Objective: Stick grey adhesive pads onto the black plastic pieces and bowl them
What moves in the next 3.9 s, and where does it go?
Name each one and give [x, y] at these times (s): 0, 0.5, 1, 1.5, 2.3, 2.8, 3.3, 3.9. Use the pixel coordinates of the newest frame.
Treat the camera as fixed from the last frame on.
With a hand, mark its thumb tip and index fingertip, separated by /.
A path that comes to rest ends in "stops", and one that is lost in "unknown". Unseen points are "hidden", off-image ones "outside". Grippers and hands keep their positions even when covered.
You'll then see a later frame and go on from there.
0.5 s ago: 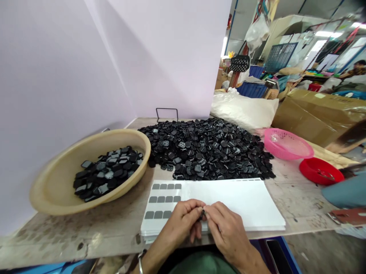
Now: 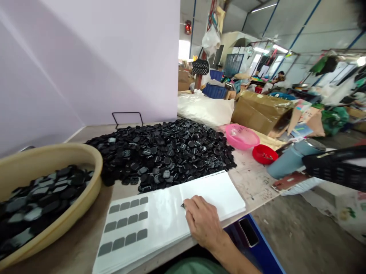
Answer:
small metal blade tool: [183, 205] [191, 198] [184, 207] [171, 207] [177, 207] [180, 215] [173, 221] [168, 226]
black plastic piece: hidden hidden [119, 206] [119, 206] [119, 206] [115, 214] [155, 231] [161, 230]
grey adhesive pad: [143, 215] [143, 215] [143, 215] [143, 215] [160, 217] [164, 223] [150, 232] [145, 237]
right hand: [190, 208]/[184, 208] [198, 201]/[190, 199] [191, 207]/[186, 210] [176, 207]/[174, 212] [178, 208]/[178, 213] [183, 214]/[179, 216] [179, 221]/[172, 222] [174, 226]/[165, 227]

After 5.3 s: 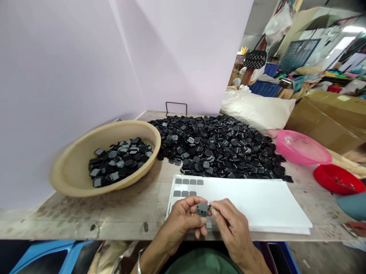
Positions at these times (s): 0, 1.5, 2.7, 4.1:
small metal blade tool: [210, 209] [209, 208] hidden [223, 199]
grey adhesive pad: [200, 182] [200, 182] [200, 181] [218, 197]
left hand: [210, 220]/[208, 205] [209, 212]/[207, 204] [198, 198]/[201, 203] [207, 167]/[202, 165]
right hand: [216, 211]/[208, 209] [214, 211]/[205, 211] [208, 179]/[207, 185] [226, 196]/[222, 201]

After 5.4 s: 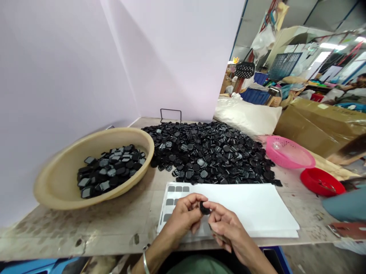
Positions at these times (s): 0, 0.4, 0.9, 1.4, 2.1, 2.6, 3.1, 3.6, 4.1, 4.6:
small metal blade tool: [210, 226] [212, 226] [216, 210] [215, 211] [206, 209] [191, 190] [202, 193] [215, 197] [217, 200] [210, 204]
black plastic piece: [205, 208] [202, 210] [208, 210] [207, 211] [184, 202] hidden hidden hidden hidden hidden
grey adhesive pad: [205, 228] [206, 228] [209, 207] [208, 209] hidden hidden hidden hidden hidden hidden
grey adhesive pad: [186, 189] [186, 189] [186, 189] [186, 189] [186, 189] [186, 189] [186, 188] [210, 195] [211, 198] [205, 203]
left hand: [207, 211]/[209, 203] [208, 221]/[207, 204] [212, 220]/[211, 204] [211, 221]/[212, 206] [192, 201]/[192, 201] [189, 206]/[189, 215] [190, 206]/[191, 213] [144, 152]/[141, 142] [182, 173]/[182, 173] [181, 173]/[183, 177]
right hand: [211, 222]/[202, 206] [215, 223]/[206, 208] [221, 212]/[213, 207] [219, 213]/[210, 207] [214, 211]/[206, 211] [195, 189]/[193, 193] [194, 184]/[193, 190] [217, 195]/[216, 202] [219, 200]/[218, 206] [212, 202]/[206, 192]

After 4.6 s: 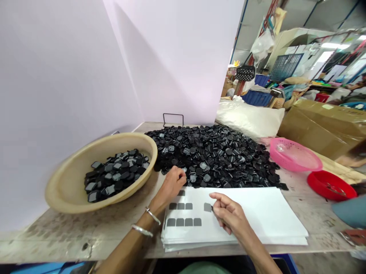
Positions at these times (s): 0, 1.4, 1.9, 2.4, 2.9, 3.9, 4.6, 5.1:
small metal blade tool: [213, 208] [217, 224] [217, 217] [217, 216] [215, 217] [203, 221] [215, 220] [218, 216]
black plastic piece: hidden [206, 208] [209, 216] [208, 215] [207, 215] [188, 204] hidden hidden
grey adhesive pad: [208, 207] [211, 226] [209, 214] [208, 214] [207, 215] hidden hidden hidden
grey adhesive pad: [197, 222] [197, 222] [197, 222] [197, 222] [197, 222] [197, 222] [209, 220] [212, 216]
left hand: [184, 177]/[185, 181] [215, 219]/[211, 204] [217, 227]/[214, 210] [215, 227]/[214, 210] [214, 228]/[214, 211] [193, 205]/[195, 207] [190, 181]/[189, 178] [194, 179]/[194, 175]
right hand: [214, 206]/[209, 195] [221, 226]/[211, 209] [223, 221]/[212, 214] [221, 219]/[212, 213] [221, 219]/[210, 214] [209, 224]/[206, 228] [218, 220]/[216, 227] [221, 216]/[218, 221]

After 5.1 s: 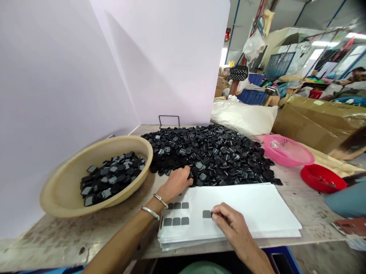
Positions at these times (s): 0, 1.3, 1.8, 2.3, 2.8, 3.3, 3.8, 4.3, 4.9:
small metal blade tool: [212, 214] [214, 216] [212, 217] [205, 212] [191, 221] [191, 224] [210, 216] [212, 214] [211, 227]
black plastic piece: hidden [206, 215] [205, 215] [191, 206] [181, 198] [178, 199] hidden hidden hidden
grey adhesive pad: [185, 221] [185, 221] [185, 221] [185, 221] [185, 221] [185, 225] [204, 216] [207, 213] [205, 226]
left hand: [190, 179]/[190, 175] [210, 225]/[208, 211] [209, 224]/[207, 211] [192, 202]/[193, 204] [185, 200]/[187, 200] [182, 197]/[183, 197] [160, 163]/[159, 161] [178, 178]/[176, 179] [206, 216]/[204, 213]
right hand: [215, 214]/[213, 218] [218, 218]/[208, 212] [217, 219]/[207, 214] [214, 214]/[208, 216] [197, 221]/[194, 225] [194, 221]/[195, 228] [211, 215]/[212, 225] [214, 212]/[212, 217] [210, 222]/[202, 213]

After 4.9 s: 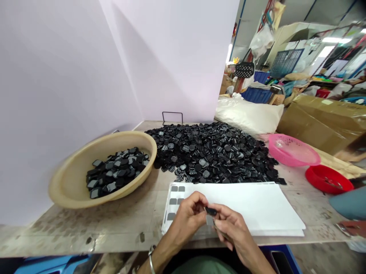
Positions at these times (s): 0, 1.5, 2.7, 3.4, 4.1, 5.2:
small metal blade tool: [214, 222] [216, 212] [193, 200] [204, 209] [215, 211] [218, 222]
grey adhesive pad: [209, 221] [209, 209] hidden hidden hidden hidden
grey adhesive pad: [189, 201] [189, 201] [189, 201] [199, 211] [210, 211] [213, 224]
left hand: [211, 211]/[208, 209] [214, 219]/[213, 204] [192, 246]/[194, 210] [180, 186]/[180, 187] [181, 179]/[177, 178] [209, 201]/[210, 201]
right hand: [215, 218]/[206, 208] [220, 213]/[210, 209] [200, 200]/[197, 203] [205, 209]/[206, 214] [216, 209]/[217, 216] [219, 224]/[209, 199]

